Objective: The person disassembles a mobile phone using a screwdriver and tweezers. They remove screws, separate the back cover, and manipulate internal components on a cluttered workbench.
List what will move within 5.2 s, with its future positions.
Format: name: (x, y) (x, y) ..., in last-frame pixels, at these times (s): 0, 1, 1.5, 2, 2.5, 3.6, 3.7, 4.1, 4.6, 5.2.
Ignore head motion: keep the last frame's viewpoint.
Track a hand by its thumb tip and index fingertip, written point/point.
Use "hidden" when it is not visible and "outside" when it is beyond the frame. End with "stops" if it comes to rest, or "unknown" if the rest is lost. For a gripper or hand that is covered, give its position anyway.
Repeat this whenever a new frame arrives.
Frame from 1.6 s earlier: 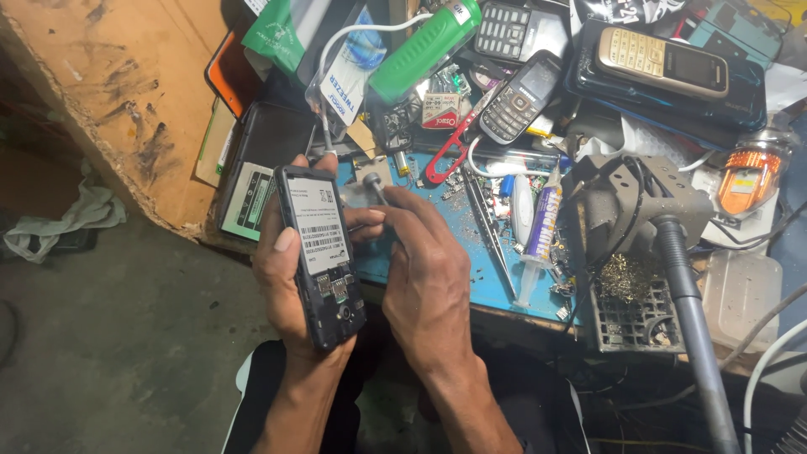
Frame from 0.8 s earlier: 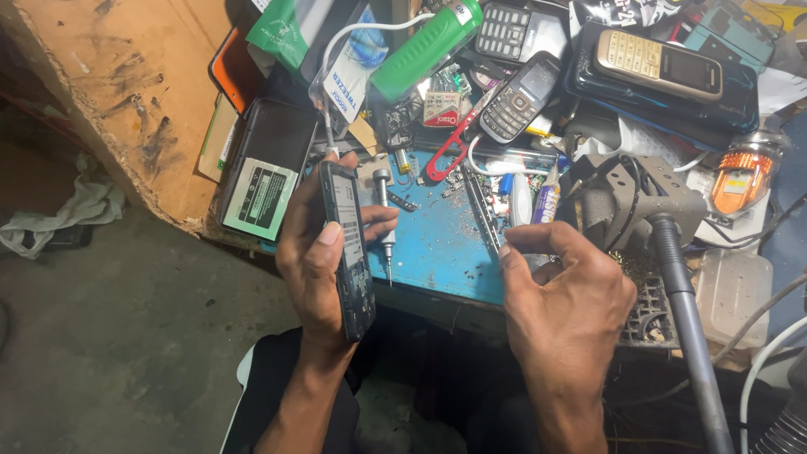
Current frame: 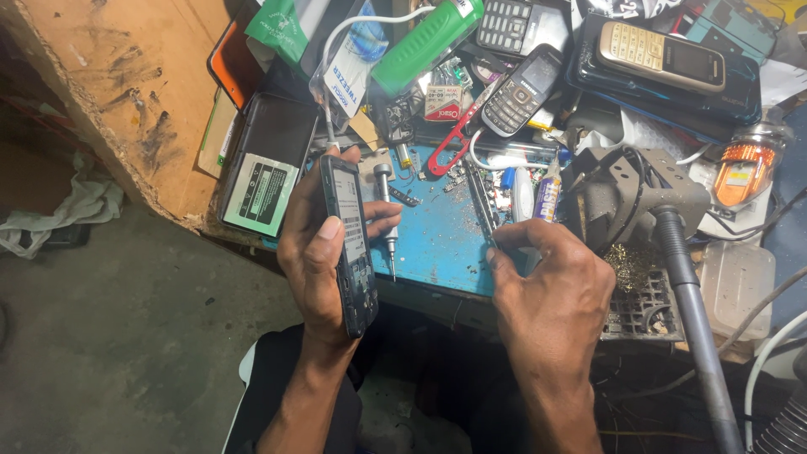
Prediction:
black smartphone with back cover removed: (349, 245) (347, 245) (347, 242) (337, 244) (328, 228) (373, 225) (373, 226) (387, 229) (397, 238) (369, 245)
metal tweezers: (484, 217) (484, 220) (495, 219) (453, 202) (458, 219) (419, 267) (419, 266) (429, 261) (455, 331) (473, 264)
left hand: (328, 225)/(333, 153) (325, 228)/(330, 152) (323, 219)/(337, 149) (294, 192)/(330, 133) (289, 178)/(281, 135) (348, 193)/(350, 156) (346, 198)/(353, 152) (357, 193)/(373, 155) (375, 214)/(393, 168) (284, 174)/(359, 144)
right hand: (495, 253)/(503, 235) (502, 243)/(511, 219) (516, 255)/(524, 219) (467, 228)/(459, 169) (465, 232)/(431, 216) (409, 279)/(403, 263) (406, 283)/(401, 263) (420, 272)/(415, 263) (426, 279)/(420, 269) (430, 258)/(418, 271)

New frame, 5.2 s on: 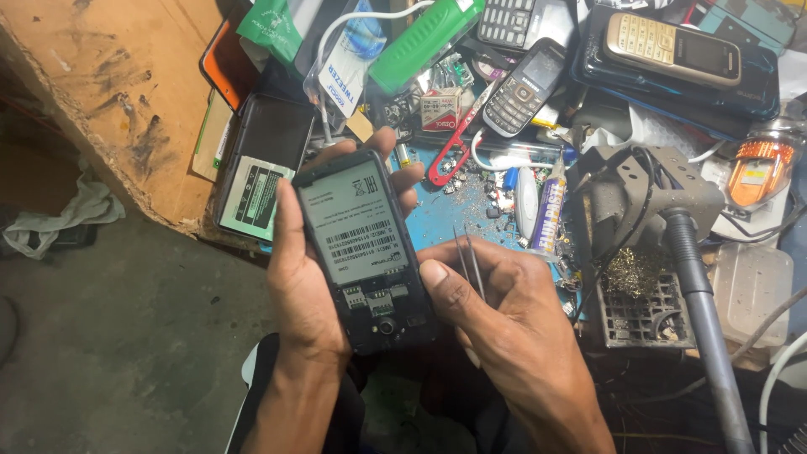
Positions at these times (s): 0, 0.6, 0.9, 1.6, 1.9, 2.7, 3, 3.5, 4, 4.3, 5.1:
black smartphone with back cover removed: (364, 252) (370, 255) (374, 254) (394, 220) (388, 219) (391, 209) (407, 227) (416, 230) (416, 228) (408, 233) (411, 261)
metal tweezers: (473, 274) (466, 289) (449, 291) hidden hidden (478, 306) (488, 310) (484, 304) (486, 303) (485, 301) (491, 326)
left hand: (275, 180)/(353, 147) (314, 176)/(377, 172) (320, 177)/(376, 169) (387, 170)/(369, 121) (389, 174)/(364, 107) (439, 182)/(383, 101) (440, 187)/(404, 118) (416, 178)/(414, 120) (411, 190)/(403, 109) (381, 172)/(433, 124) (395, 171)/(465, 157)
right hand: (429, 266)/(418, 277) (408, 307)/(395, 282) (416, 299)/(385, 266) (481, 252)/(430, 220) (490, 272)/(463, 280) (462, 312)/(462, 284) (474, 312)/(473, 281) (468, 313)/(471, 292) (467, 313)/(468, 295) (469, 313)/(467, 293) (473, 341)/(466, 312)

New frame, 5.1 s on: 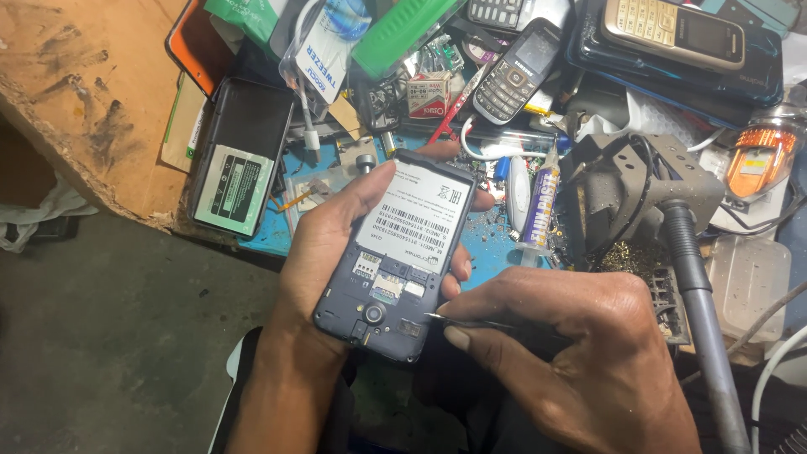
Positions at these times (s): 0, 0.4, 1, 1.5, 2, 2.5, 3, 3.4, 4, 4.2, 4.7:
black smartphone with back cover removed: (396, 256) (395, 249) (381, 230) (387, 234) (388, 234) (394, 233) (392, 232) (401, 236) (391, 231) (392, 232) (390, 239)
metal tweezers: (479, 325) (475, 321) (472, 312) (483, 299) (486, 301) (486, 300) (488, 301) (484, 299) (466, 286) (462, 284) (484, 286)
left hand: (378, 161)/(453, 145) (369, 152)/(456, 134) (334, 145)/(414, 105) (339, 148)/(418, 112) (340, 145)/(418, 110) (342, 143)/(423, 120) (345, 147)/(422, 121) (365, 151)/(440, 135) (347, 147)/(429, 129) (350, 149)/(428, 125) (359, 154)/(433, 135)
right hand: (461, 340)/(452, 310) (450, 333)/(449, 312) (456, 324)/(452, 291) (466, 309)/(462, 279) (470, 312)/(461, 282) (470, 309)/(465, 279) (463, 301)/(463, 283) (461, 298)/(457, 269) (446, 289)/(445, 273) (445, 290)/(444, 271) (468, 295)/(460, 267)

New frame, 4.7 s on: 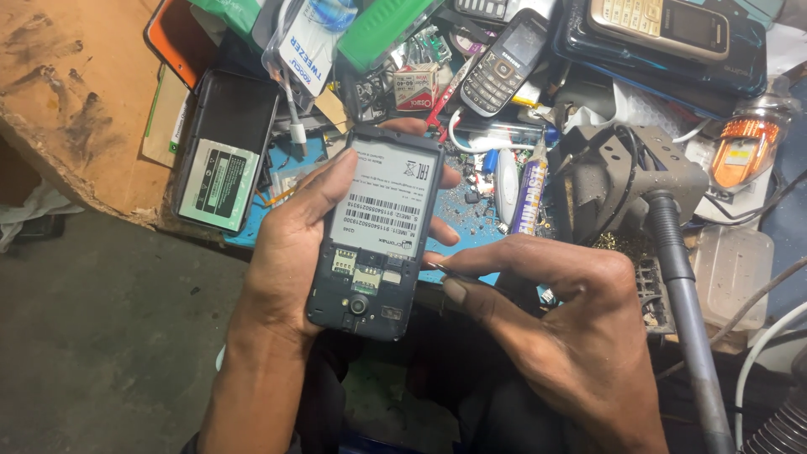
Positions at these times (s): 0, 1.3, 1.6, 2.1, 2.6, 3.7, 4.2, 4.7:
metal tweezers: (472, 280) (473, 295) (476, 296) (479, 295) (457, 277) (444, 268) (436, 258) (439, 265)
left hand: (342, 147)/(418, 127) (351, 150)/(434, 135) (348, 150)/(431, 135) (351, 150)/(434, 136) (380, 170)/(421, 131) (387, 178)/(418, 130) (359, 160)/(400, 116) (355, 166)/(396, 118)
right hand: (455, 289)/(447, 261) (449, 303)/(444, 276) (450, 305)/(444, 279) (452, 297)/(446, 273) (445, 283)/(441, 264) (445, 280)/(441, 258) (427, 267)/(427, 249) (428, 273)/(427, 253)

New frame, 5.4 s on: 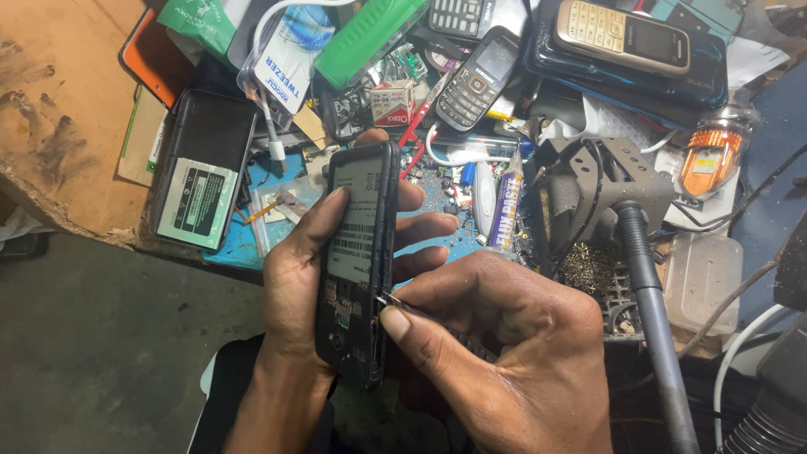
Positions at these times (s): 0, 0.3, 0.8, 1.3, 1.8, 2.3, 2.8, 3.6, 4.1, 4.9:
black smartphone with back cover removed: (359, 262) (357, 261) (376, 278) (377, 270) (383, 274) (381, 276) (371, 287) (367, 290) stops
metal tweezers: (422, 314) (446, 313) (461, 267) (471, 261) (474, 261) (473, 267) (461, 263) (498, 262) (507, 269) (493, 278)
left hand: (329, 189)/(376, 142) (327, 192)/(376, 143) (350, 200)/(416, 168) (364, 201)/(425, 177) (376, 206)/(431, 178) (390, 213)/(432, 189) (369, 220)/(425, 198) (363, 221)/(421, 194) (376, 236)/(426, 219) (392, 254)/(412, 210)
right hand: (400, 322)/(404, 312) (421, 323)/(416, 301) (445, 275)/(441, 248) (465, 266)/(460, 242) (461, 261)/(467, 240) (455, 264)/(463, 245) (441, 263)/(443, 251) (479, 264)/(476, 235) (480, 265)/(478, 238) (471, 274)/(468, 250)

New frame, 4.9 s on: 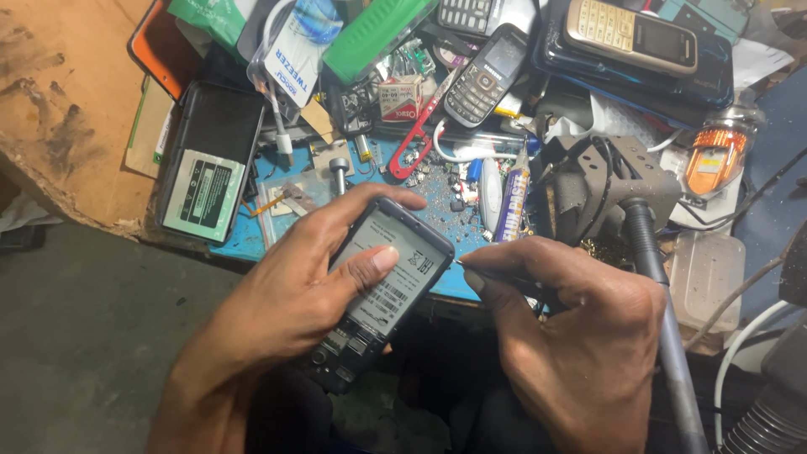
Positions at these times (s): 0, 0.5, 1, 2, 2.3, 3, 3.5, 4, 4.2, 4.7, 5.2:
black smartphone with back cover removed: (376, 293) (376, 301) (375, 298) (408, 268) (404, 274) (383, 275) (371, 257) (367, 279) (361, 287) (370, 296) (378, 267)
metal tweezers: (502, 277) (502, 274) (498, 281) (493, 264) (490, 272) (469, 268) (486, 269) (463, 288) (459, 301) (470, 278) (479, 278)
left hand: (401, 252)/(421, 208) (401, 246)/(429, 203) (399, 244)/(427, 202) (454, 301)/(408, 162) (433, 308)/(416, 161) (425, 310)/(413, 181) (407, 294)/(409, 158) (386, 321)/(415, 200) (381, 327)/(411, 215) (397, 345)/(412, 201) (401, 315)/(406, 183)
right hand: (479, 273)/(477, 249) (480, 275)/(477, 247) (473, 283)/(468, 252) (479, 267)/(477, 235) (476, 273)/(477, 240) (441, 269)/(458, 255) (476, 273)/(480, 248) (476, 301)/(461, 274) (458, 311)/(450, 287) (471, 293)/(465, 269) (451, 293)/(465, 228)

